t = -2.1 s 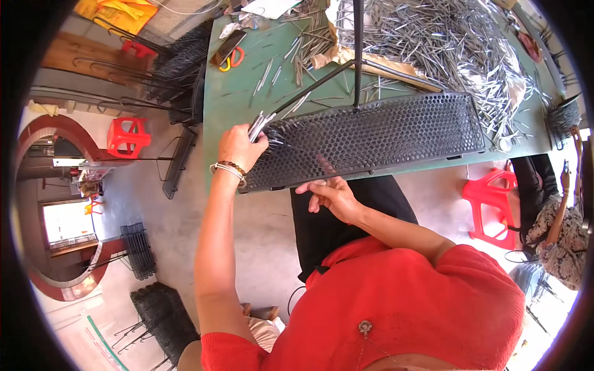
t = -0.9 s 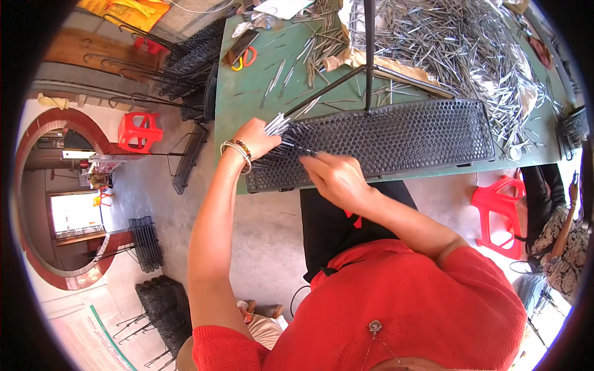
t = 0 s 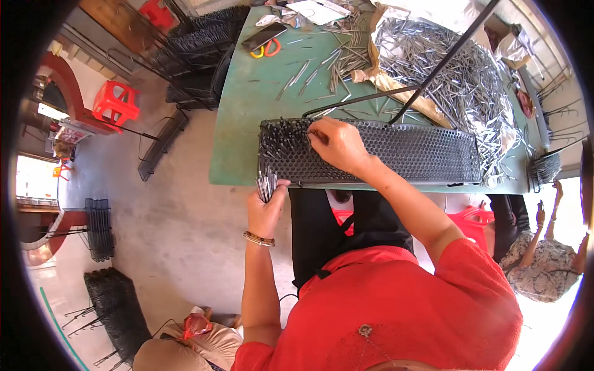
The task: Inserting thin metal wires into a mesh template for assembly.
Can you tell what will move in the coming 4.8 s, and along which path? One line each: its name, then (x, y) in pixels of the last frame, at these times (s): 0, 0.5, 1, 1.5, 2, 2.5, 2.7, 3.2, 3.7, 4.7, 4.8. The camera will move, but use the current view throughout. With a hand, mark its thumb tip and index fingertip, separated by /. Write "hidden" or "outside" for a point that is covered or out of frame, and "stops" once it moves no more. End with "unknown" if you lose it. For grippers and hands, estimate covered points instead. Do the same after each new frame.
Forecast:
bundle of thin metal wires: (266, 185) (290, 193) (296, 200) (300, 200) (305, 198) (305, 199) (305, 198) (305, 197) (293, 193) (301, 195) (300, 194)
left hand: (283, 186)/(286, 184) (304, 190)/(315, 191) (310, 198)/(320, 200) (312, 199)/(322, 201) (318, 196)/(327, 200) (318, 197)/(328, 201) (318, 197)/(327, 201) (318, 195)/(327, 199) (303, 188)/(314, 189) (309, 191)/(320, 191) (308, 190)/(319, 191)
right hand: (313, 136)/(313, 130) (312, 159)/(310, 155) (318, 135)/(317, 129) (319, 131)/(318, 127) (322, 135)/(322, 132) (322, 132)/(322, 130) (321, 131)/(320, 130) (316, 133)/(318, 130) (311, 114)/(314, 111) (309, 129)/(310, 124) (309, 125)/(310, 120)

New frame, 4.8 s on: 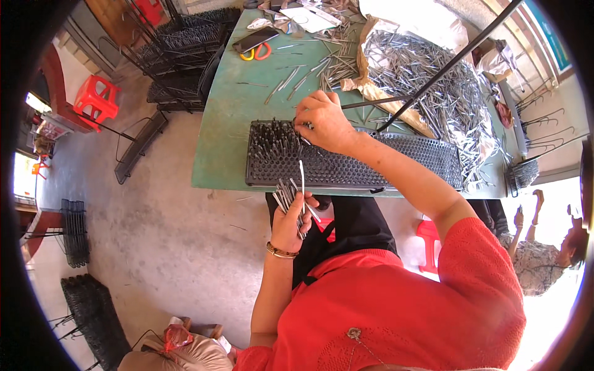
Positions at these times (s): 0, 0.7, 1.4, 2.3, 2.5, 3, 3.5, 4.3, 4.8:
bundle of thin metal wires: (290, 199) (288, 200) (287, 202) (296, 201) (304, 202) (301, 201) (306, 203) (306, 206) (296, 205)
left hand: (298, 195)/(308, 196) (299, 194)/(308, 193) (296, 198)/(304, 198) (302, 194)/(309, 195) (309, 194)/(316, 195) (310, 195)/(313, 191) (316, 195)/(317, 188) (317, 197)/(321, 192) (306, 198)/(308, 191)
right hand: (301, 130)/(302, 125) (301, 158)/(298, 154) (307, 140)/(308, 135) (311, 112)/(313, 108) (307, 122)/(307, 117) (302, 125)/(302, 121) (314, 175)/(316, 174) (304, 126)/(307, 113) (302, 131)/(300, 115)

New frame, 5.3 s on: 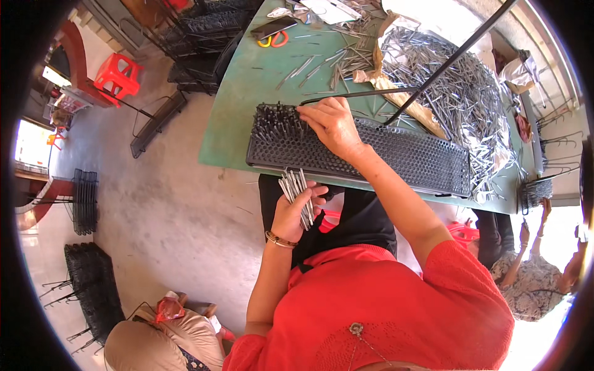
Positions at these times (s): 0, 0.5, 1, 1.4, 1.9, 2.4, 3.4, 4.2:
bundle of thin metal wires: (298, 195) (295, 194) (284, 202) (294, 204) (301, 203) (299, 201) stops
small pinch of metal wires: hidden hidden (294, 149) (288, 117) (292, 122) (287, 129) hidden hidden
left hand: (308, 190)/(313, 183) (308, 187)/(312, 179) (291, 192)/(299, 183) (302, 196)/(309, 187) (310, 198)/(316, 188) (308, 195)/(316, 188) (301, 191)/(309, 179) (306, 195)/(315, 183)
right hand: (306, 120)/(303, 110) (305, 155)/(305, 148) (292, 138)/(292, 132) (289, 119)/(290, 107) (296, 121)/(298, 109) (294, 134)/(289, 122) (287, 120)/(288, 110) (285, 127)/(284, 118)

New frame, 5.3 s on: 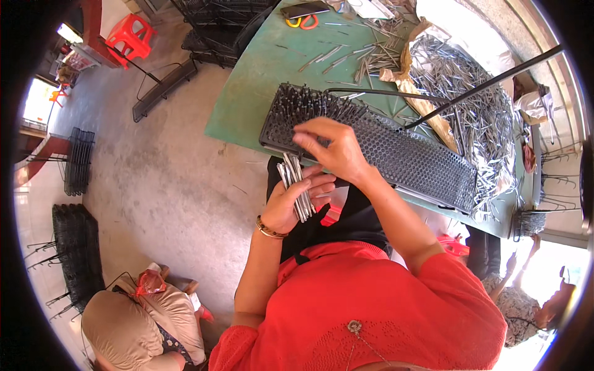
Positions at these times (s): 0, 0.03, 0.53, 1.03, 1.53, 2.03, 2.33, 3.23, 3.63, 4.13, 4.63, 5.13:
bundle of thin metal wires: (295, 187) (294, 187) (285, 186) (290, 189) (295, 189) (296, 191) (291, 189) (284, 179) (291, 189) (293, 188) (282, 180) (288, 188)
small pinch of metal wires: hidden hidden (299, 169) (281, 108) (278, 112) hidden hidden hidden hidden hidden hidden hidden
small pinch of metal wires: hidden hidden hidden hidden hidden hidden hidden (297, 134) (292, 115) hidden hidden hidden
left hand: (308, 181)/(320, 171) (306, 180)/(318, 170) (292, 172)/(304, 166) (299, 177)/(311, 171) (304, 179)/(315, 173) (306, 184)/(318, 174) (303, 184)/(315, 169) (291, 165)/(305, 156) (300, 175)/(313, 168) (305, 181)/(311, 172) (297, 174)/(305, 167) (300, 179)/(307, 171)
right hand: (300, 142)/(301, 129) (297, 151)/(299, 139) (295, 143)/(291, 143) (283, 93)/(281, 89) (280, 101)/(278, 94) (280, 115)/(275, 104) (281, 119)/(273, 108) (294, 117)/(292, 114) (293, 102)/(295, 93) (287, 119)/(284, 107) (286, 154)/(289, 152) (280, 105)/(283, 98)

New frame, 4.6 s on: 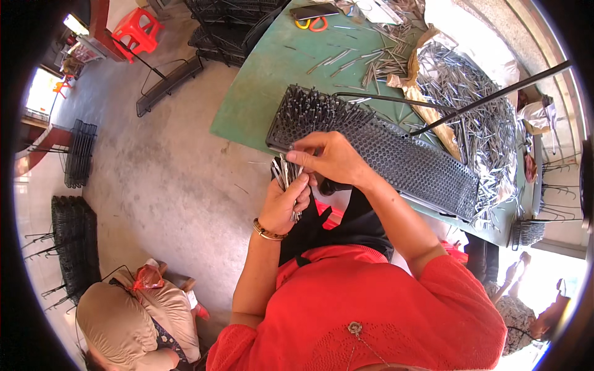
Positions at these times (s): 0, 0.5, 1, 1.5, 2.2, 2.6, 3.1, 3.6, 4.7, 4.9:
bundle of thin metal wires: (288, 182) (293, 190) (297, 192) (299, 193) (295, 189) (291, 186) (300, 191) (300, 193) (294, 193) (288, 194)
small pinch of metal wires: hidden hidden hidden hidden hidden hidden hidden hidden (300, 176) (295, 154)
right hand: (293, 156)/(296, 153) (289, 106)/(292, 100) (280, 115)/(284, 104) (279, 123)/(274, 109) (289, 119)/(287, 109) (292, 163)/(293, 162) (294, 113)/(298, 101) (294, 117)/(294, 105) (296, 154)/(294, 156) (299, 126)/(296, 125)

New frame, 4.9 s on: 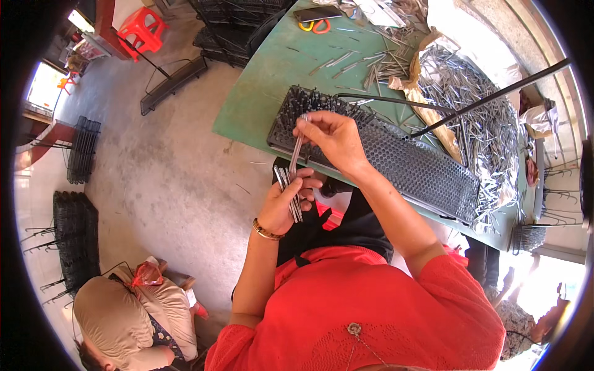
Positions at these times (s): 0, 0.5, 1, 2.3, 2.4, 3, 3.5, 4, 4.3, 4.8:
small pinch of metal wires: (296, 153) (285, 122) hidden hidden hidden hidden hidden hidden hidden hidden
right hand: (300, 125)/(298, 124) (289, 113)/(291, 103) (283, 128)/(278, 117) (299, 115)/(303, 106) (297, 118)/(300, 108) (290, 134)/(288, 123) (291, 171)/(295, 173) (286, 113)/(288, 108) (284, 111)/(286, 107) (279, 119)/(280, 111)

